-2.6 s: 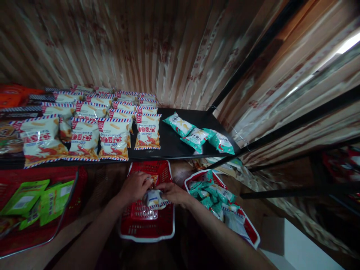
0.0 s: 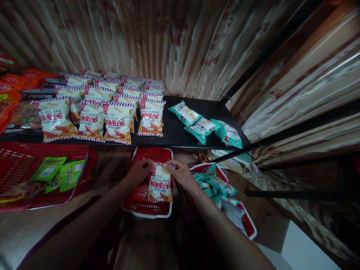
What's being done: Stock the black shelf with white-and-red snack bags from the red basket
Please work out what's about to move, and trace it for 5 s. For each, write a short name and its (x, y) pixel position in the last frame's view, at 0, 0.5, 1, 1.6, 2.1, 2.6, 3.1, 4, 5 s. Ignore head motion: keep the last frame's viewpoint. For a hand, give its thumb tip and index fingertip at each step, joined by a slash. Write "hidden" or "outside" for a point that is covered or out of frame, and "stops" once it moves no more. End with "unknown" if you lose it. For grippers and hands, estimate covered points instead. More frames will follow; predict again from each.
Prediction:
white-and-red snack bag: (160, 182) (159, 175) (154, 171) (153, 175) (154, 177) (153, 177) (151, 183) (149, 180) (152, 182)
left hand: (158, 163)/(156, 170) (148, 158)/(146, 164) (142, 159)/(140, 163) (140, 161)/(139, 164) (143, 161)/(141, 164) (143, 160)/(140, 164) (143, 162)/(142, 164) (140, 163)/(141, 163) (140, 161)/(141, 165)
right hand: (163, 166)/(163, 168) (169, 162)/(166, 162) (164, 180)/(165, 180) (156, 190)/(161, 189) (155, 195)/(154, 192) (153, 196)/(154, 193) (151, 201)/(152, 201) (162, 182)/(160, 184) (167, 179)/(165, 184)

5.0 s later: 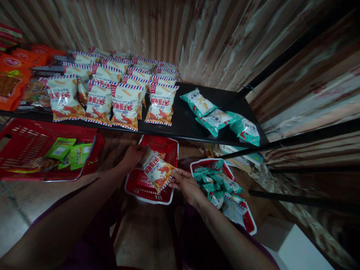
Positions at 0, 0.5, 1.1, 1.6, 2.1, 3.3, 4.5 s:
white-and-red snack bag: (157, 170) (158, 168) (160, 167) (160, 163) (157, 167) (157, 166) (159, 181)
right hand: (172, 169)/(170, 174) (173, 169)/(174, 173) (174, 169)/(177, 173) (170, 171)/(172, 174) (163, 183)/(159, 186) (169, 171)/(171, 170) (171, 165)/(172, 166)

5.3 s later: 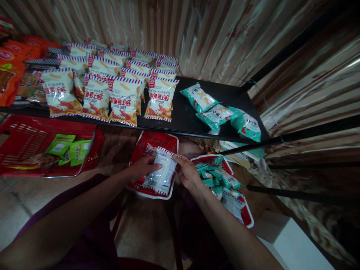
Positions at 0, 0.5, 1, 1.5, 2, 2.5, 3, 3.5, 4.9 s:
white-and-red snack bag: (161, 170) (161, 170) (155, 160) (157, 157) (156, 154) (158, 162) (157, 161) (154, 167) (157, 168)
left hand: (164, 167)/(165, 165) (163, 165)/(164, 164) (154, 155)/(152, 155) (154, 154)/(152, 154) (151, 153)/(149, 152) (154, 158)/(152, 154) (148, 162)/(149, 155) unknown
right hand: (173, 156)/(175, 157) (173, 155)/(175, 156) (167, 164)/(168, 166) (159, 172)/(163, 172) (164, 166)/(166, 170) (173, 159)/(171, 160) (164, 172)/(164, 168) (163, 175)/(160, 169) (174, 169)/(172, 157)

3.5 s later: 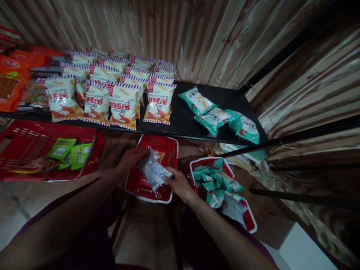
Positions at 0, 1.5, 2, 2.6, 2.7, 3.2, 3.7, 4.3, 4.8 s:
right hand: (163, 178)/(160, 172) (173, 171)/(171, 160) (161, 180)/(157, 165) (162, 184)/(160, 163) (162, 182)/(162, 164) (163, 179)/(159, 170) (159, 177)/(158, 170) stops

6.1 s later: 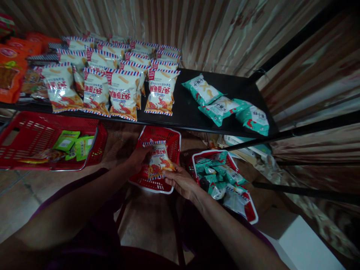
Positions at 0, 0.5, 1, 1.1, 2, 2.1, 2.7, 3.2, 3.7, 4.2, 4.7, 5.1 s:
white-and-red snack bag: (158, 159) (160, 157) (159, 155) (158, 155) (160, 160) (162, 159) (164, 155) (168, 153) (183, 144) (178, 130) (174, 130) (161, 134)
left hand: (155, 146)/(153, 149) (156, 148)/(156, 147) (157, 150)/(160, 146) (156, 149)/(158, 146) (160, 153)/(160, 150) (161, 155)/(161, 149) (159, 165)/(155, 165) (160, 165)/(160, 160) (179, 155)/(178, 147) (173, 146)/(172, 138) (167, 146)/(165, 136) (161, 145)/(159, 138)
right hand: (161, 172)/(164, 165) (161, 174)/(163, 163) (158, 171)/(160, 160) (157, 172)/(159, 161) (172, 149)/(169, 151) (173, 148)/(171, 150) (176, 144)/(175, 145) (185, 141)/(179, 145) (205, 129)/(195, 132) (181, 137)/(184, 129) (173, 137)/(177, 128) (163, 141)/(166, 131)

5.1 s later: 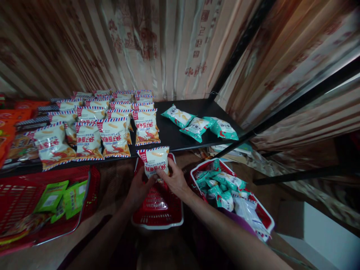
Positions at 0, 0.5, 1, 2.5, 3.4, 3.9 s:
white-and-red snack bag: (155, 164) (154, 162) (162, 156) (149, 133) stops
left hand: (157, 174)/(154, 167) (155, 170)/(152, 163) (160, 165)/(153, 154) (151, 149)/(147, 135) stops
right hand: (158, 170)/(159, 159) (157, 169)/(158, 158) (164, 162)/(165, 152) (152, 139)/(153, 129) (153, 139)/(155, 127) (161, 102)/(161, 97)

